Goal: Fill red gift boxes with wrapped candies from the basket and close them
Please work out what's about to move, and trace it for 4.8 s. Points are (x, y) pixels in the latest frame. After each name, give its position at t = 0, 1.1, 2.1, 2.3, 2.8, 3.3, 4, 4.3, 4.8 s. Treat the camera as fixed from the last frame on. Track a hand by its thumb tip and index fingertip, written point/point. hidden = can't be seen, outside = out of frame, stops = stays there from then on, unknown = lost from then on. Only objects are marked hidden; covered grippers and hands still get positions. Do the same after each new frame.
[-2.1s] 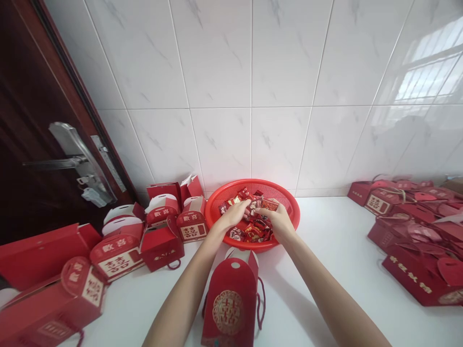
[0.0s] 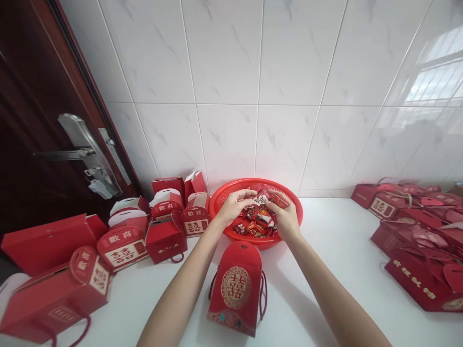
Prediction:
handful of wrapped candies: (271, 200) (277, 203) (277, 204) (275, 204) (276, 205) (275, 202) (281, 203) stops
left hand: (254, 200)/(258, 194) (244, 197)/(241, 194) (244, 214)/(242, 211) (243, 219)/(241, 218) (254, 211)/(244, 207) (263, 206)/(259, 201) unknown
right hand: (266, 200)/(268, 190) (270, 197)/(274, 193) (272, 196)/(274, 192) (274, 196)/(274, 192) (271, 197)/(275, 195) (271, 195)/(275, 193) (280, 193)/(283, 194) stops

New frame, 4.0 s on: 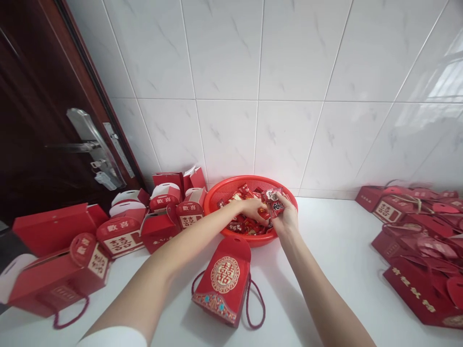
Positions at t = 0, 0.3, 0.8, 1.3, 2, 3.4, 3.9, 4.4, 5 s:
handful of wrapped candies: (275, 202) (275, 202) (275, 202) (275, 202) (276, 201) (281, 199) (281, 199) stops
right hand: (275, 192)/(278, 193) (274, 192)/(278, 193) (274, 192)/(278, 193) (275, 192)/(278, 193) (276, 192)/(281, 193) (281, 190)/(286, 192) (280, 190)/(284, 191) (281, 189)/(286, 191) (284, 188)/(290, 191)

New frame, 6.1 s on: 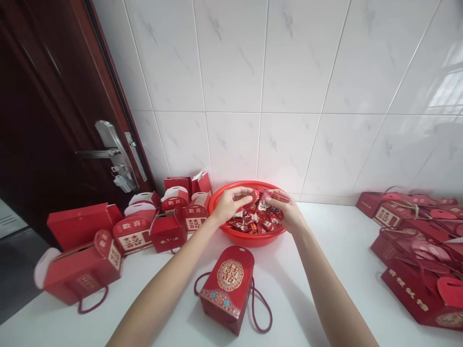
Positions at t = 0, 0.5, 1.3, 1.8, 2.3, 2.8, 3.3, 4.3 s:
red gift box with gold emblem and red cord handles: (228, 287) (230, 288) (262, 286) (252, 298) (256, 295) (261, 291) (258, 288) (254, 290)
handful of wrapped candies: (273, 199) (283, 204) (269, 226) (256, 252) (255, 256) (258, 266) (258, 270) (247, 273)
left hand: (256, 198)/(254, 192) (249, 249)/(250, 245) (223, 277)/(232, 300) (229, 280)/(220, 293) (251, 320)/(252, 271) (250, 326)/(258, 254) (249, 335)/(256, 262) (235, 302)/(242, 278)
right hand: (265, 198)/(268, 194) (268, 202)/(273, 195) (258, 233)/(259, 220) (252, 260)/(245, 252) (250, 269)/(244, 260) (263, 274)/(253, 277) (265, 269)/(258, 274) (248, 281)/(243, 274)

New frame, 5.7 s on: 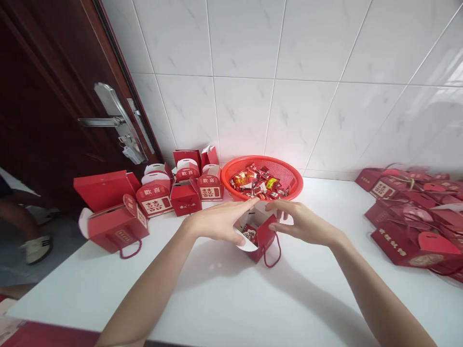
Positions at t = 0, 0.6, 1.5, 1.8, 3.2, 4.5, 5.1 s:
red gift box with gold emblem and red cord handles: (258, 236) (255, 239) (254, 238) (254, 238) (288, 250) hidden (457, 291)
left hand: (246, 245)/(261, 205) (245, 241)/(260, 213) (250, 231)/(259, 215) (252, 234)/(256, 209) (287, 223)/(282, 208) (278, 240)/(273, 234) (275, 239)/(271, 234)
right hand: (271, 225)/(264, 215) (268, 234)/(263, 213) (273, 235)/(267, 229) (271, 234)/(266, 221) (279, 225)/(279, 230) unknown

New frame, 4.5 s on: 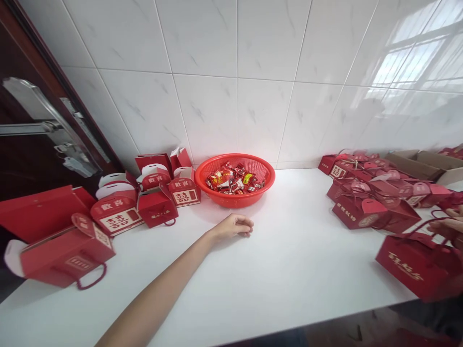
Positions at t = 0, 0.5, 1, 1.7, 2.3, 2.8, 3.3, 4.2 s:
red gift box with tan rope handles: (184, 189) (184, 189) (184, 189) (194, 223) (245, 222) (234, 229) (236, 232) (233, 235)
left hand: (256, 230)/(252, 226) (254, 229)/(250, 226) (194, 183)/(200, 178) (180, 211)/(191, 212) (231, 234)/(237, 248) (217, 214)/(237, 208) (222, 217)/(232, 196) (225, 179)/(229, 177)

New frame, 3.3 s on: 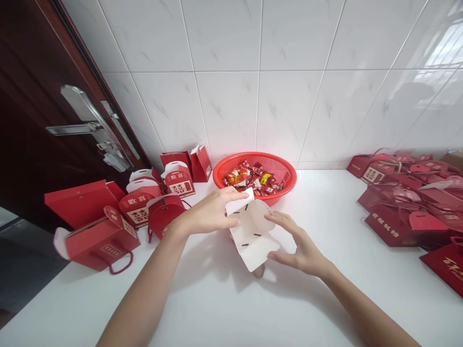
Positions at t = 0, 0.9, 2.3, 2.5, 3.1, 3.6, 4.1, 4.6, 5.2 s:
small bunch of wrapped candies: hidden hidden hidden (259, 162) (259, 160) (267, 158) (267, 161) (266, 159) (275, 164)
left hand: (239, 220)/(251, 197) (243, 179)/(247, 177) (266, 170)/(254, 171) (267, 165)/(260, 168) (263, 148)/(261, 158) (267, 152)/(268, 159) (270, 160)/(270, 157) (266, 147)/(271, 157) (262, 169)/(261, 168)
right hand: (268, 254)/(264, 216) (293, 213)/(279, 213) (286, 205)/(281, 207) (285, 183)/(280, 185) (262, 161)/(264, 160) (268, 163)/(272, 160) (271, 157)/(271, 157) (266, 158)/(266, 158) (275, 158)/(276, 157)

